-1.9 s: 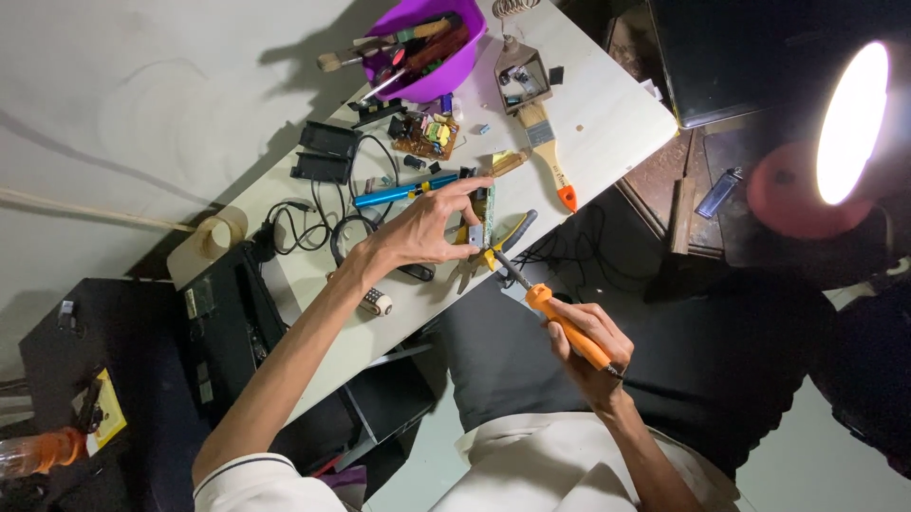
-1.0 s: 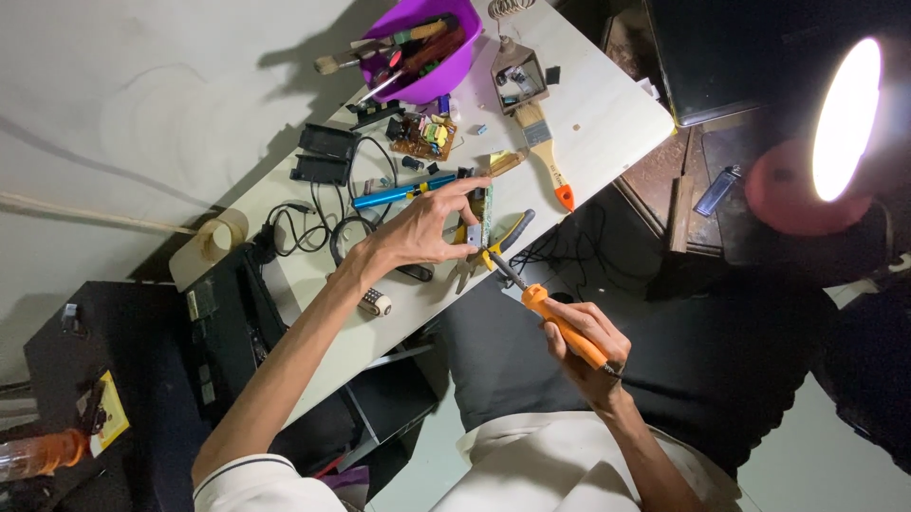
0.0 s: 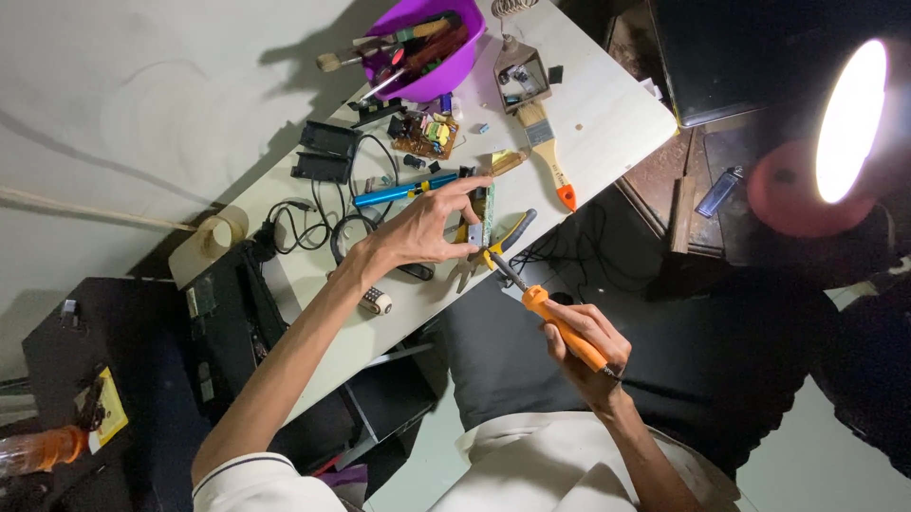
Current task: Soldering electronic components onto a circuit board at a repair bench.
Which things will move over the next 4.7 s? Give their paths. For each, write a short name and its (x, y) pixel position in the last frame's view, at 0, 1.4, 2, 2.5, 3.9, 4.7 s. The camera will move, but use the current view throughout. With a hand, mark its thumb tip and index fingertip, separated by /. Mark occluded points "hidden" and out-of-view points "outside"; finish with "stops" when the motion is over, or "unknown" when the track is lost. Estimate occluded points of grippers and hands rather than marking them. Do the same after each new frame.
orange soldering iron: (544, 306) (550, 299) (555, 296) (545, 289) (576, 286) (627, 294)
small silver metal heat sink: hidden (475, 234) (473, 234) (473, 235) (462, 231) (515, 76)
right hand: (549, 323)/(548, 306) (559, 318)/(556, 298) (565, 315)/(565, 294) (550, 306)/(551, 286) (579, 305)/(580, 284) (638, 313)/(637, 288)

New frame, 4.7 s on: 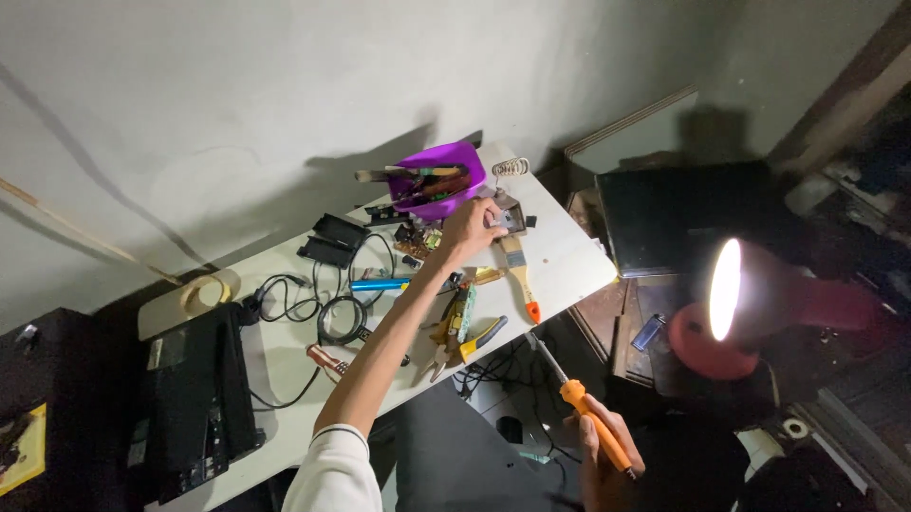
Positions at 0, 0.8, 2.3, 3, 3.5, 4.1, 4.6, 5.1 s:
orange soldering iron: (579, 401) (568, 407) (602, 416) (595, 408) (591, 408) (564, 390) stops
left hand: (504, 230)/(496, 219) (449, 336)/(443, 325) (468, 309)/(458, 312) (446, 313)/(446, 310) (451, 338)/(444, 338) (487, 360)/(437, 313) (481, 358)/(456, 310) (472, 326)/(459, 317)
right hand: (588, 418)/(587, 397) (579, 426)/(578, 406) (611, 438)/(613, 417) (603, 430)/(604, 409) (601, 428)/(601, 406) (575, 406)/(574, 387) stops

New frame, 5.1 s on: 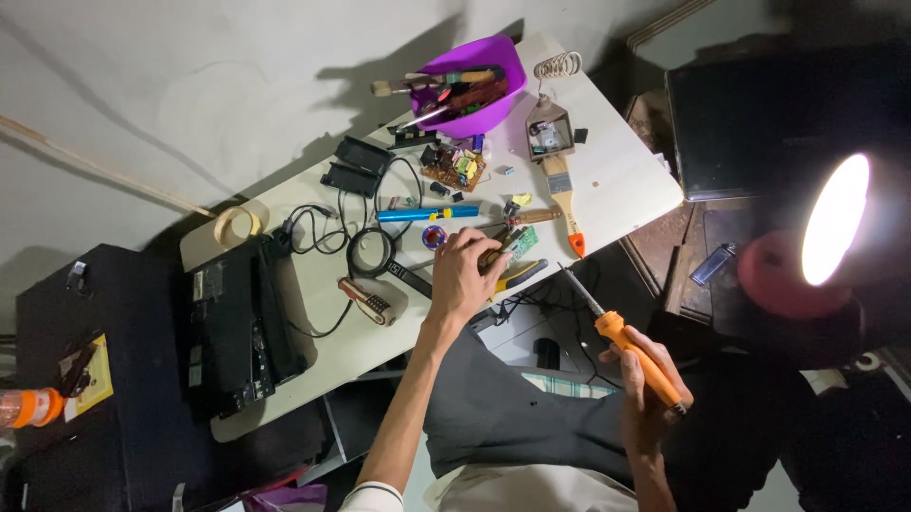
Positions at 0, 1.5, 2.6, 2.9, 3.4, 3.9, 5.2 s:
orange soldering iron: (616, 331) (558, 257) (605, 307) (615, 324) (616, 325) (613, 320) (562, 322)
small purple solder wire spool: (434, 238) (434, 238) (434, 238) (435, 239) (433, 236) (430, 234) (493, 355)
left hand: (511, 256)/(497, 246) (502, 240)/(492, 235) (468, 238)/(472, 232) (428, 228)/(437, 220) (432, 226)/(419, 212) (446, 243)/(433, 230) (532, 353)/(529, 347)
right hand: (628, 352)/(629, 330) (515, 284)/(536, 261) (569, 327)/(583, 313) (594, 347)/(600, 338) (608, 351)/(620, 324) (597, 345)/(604, 327) (543, 346)/(548, 335)

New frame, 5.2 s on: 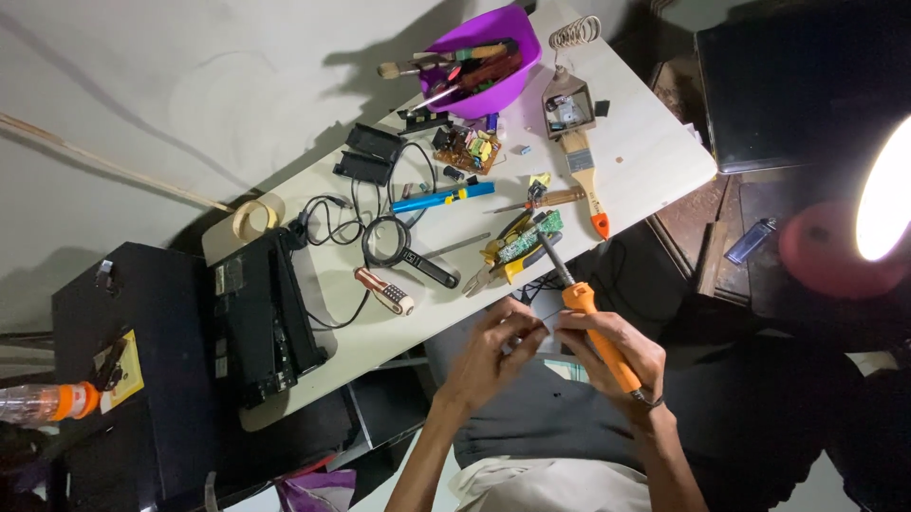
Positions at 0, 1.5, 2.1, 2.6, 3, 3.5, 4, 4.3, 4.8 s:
small purple solder wire spool: (512, 341) (459, 262) (467, 259) stops
left hand: (552, 339)/(550, 332) (482, 246)/(478, 254) (492, 243)/(489, 249) stops
right hand: (564, 332)/(569, 320) (600, 303)/(603, 280) (585, 306)/(589, 290) (577, 307)/(584, 290) stops

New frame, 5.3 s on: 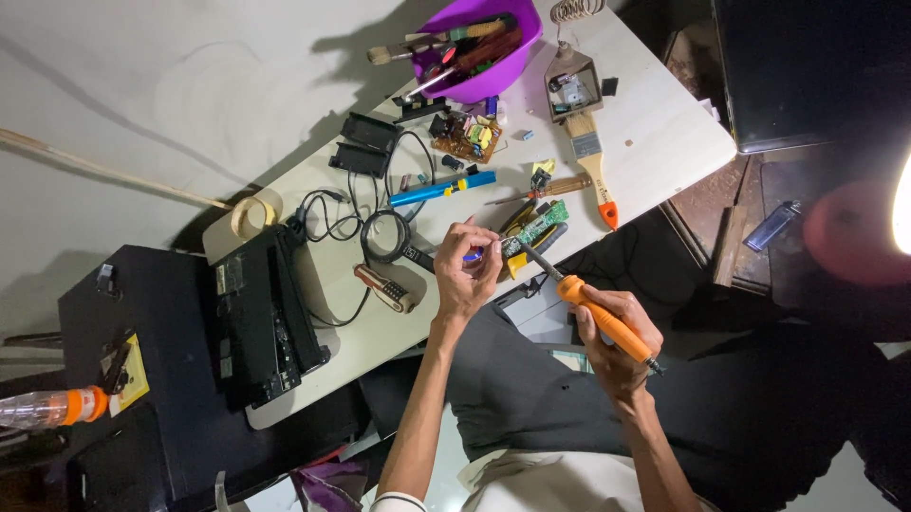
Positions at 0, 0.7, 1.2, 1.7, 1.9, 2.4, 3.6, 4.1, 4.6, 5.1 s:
left hand: (500, 242)/(497, 246) (500, 243)/(496, 246) (500, 243)/(496, 247) (500, 242)/(496, 247) (501, 243)/(497, 247) (498, 243)/(496, 248) (486, 245)/(480, 258) stops

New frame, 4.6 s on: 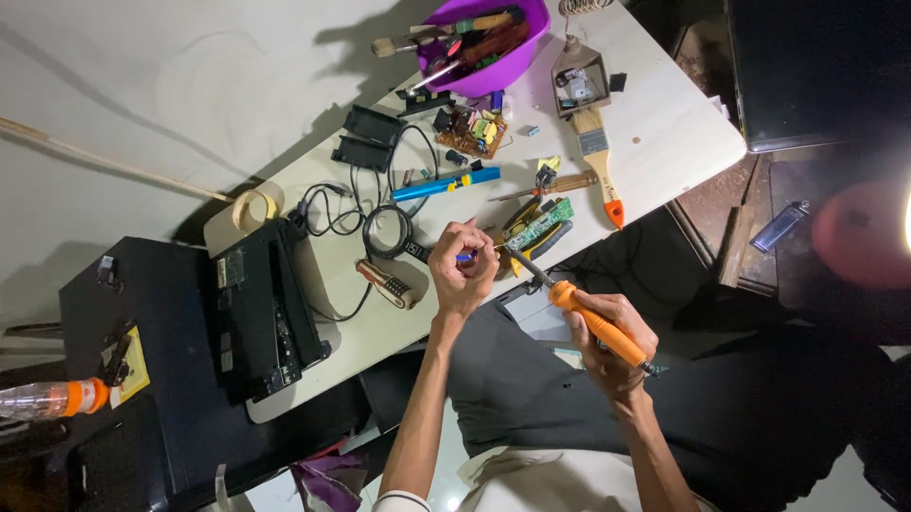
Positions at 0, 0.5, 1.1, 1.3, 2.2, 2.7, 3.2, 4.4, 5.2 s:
small purple solder wire spool: (465, 257) (467, 257) (464, 257) (464, 258) (466, 256) (464, 255) (460, 254) (464, 256) (455, 240)
left hand: (491, 240)/(484, 256) (492, 240)/(484, 253) (489, 239)/(483, 252) (489, 238)/(483, 252) (489, 239)/(485, 253) (488, 237)/(485, 250) (480, 234)/(482, 249) (486, 242)/(486, 253) (454, 234)/(471, 238)

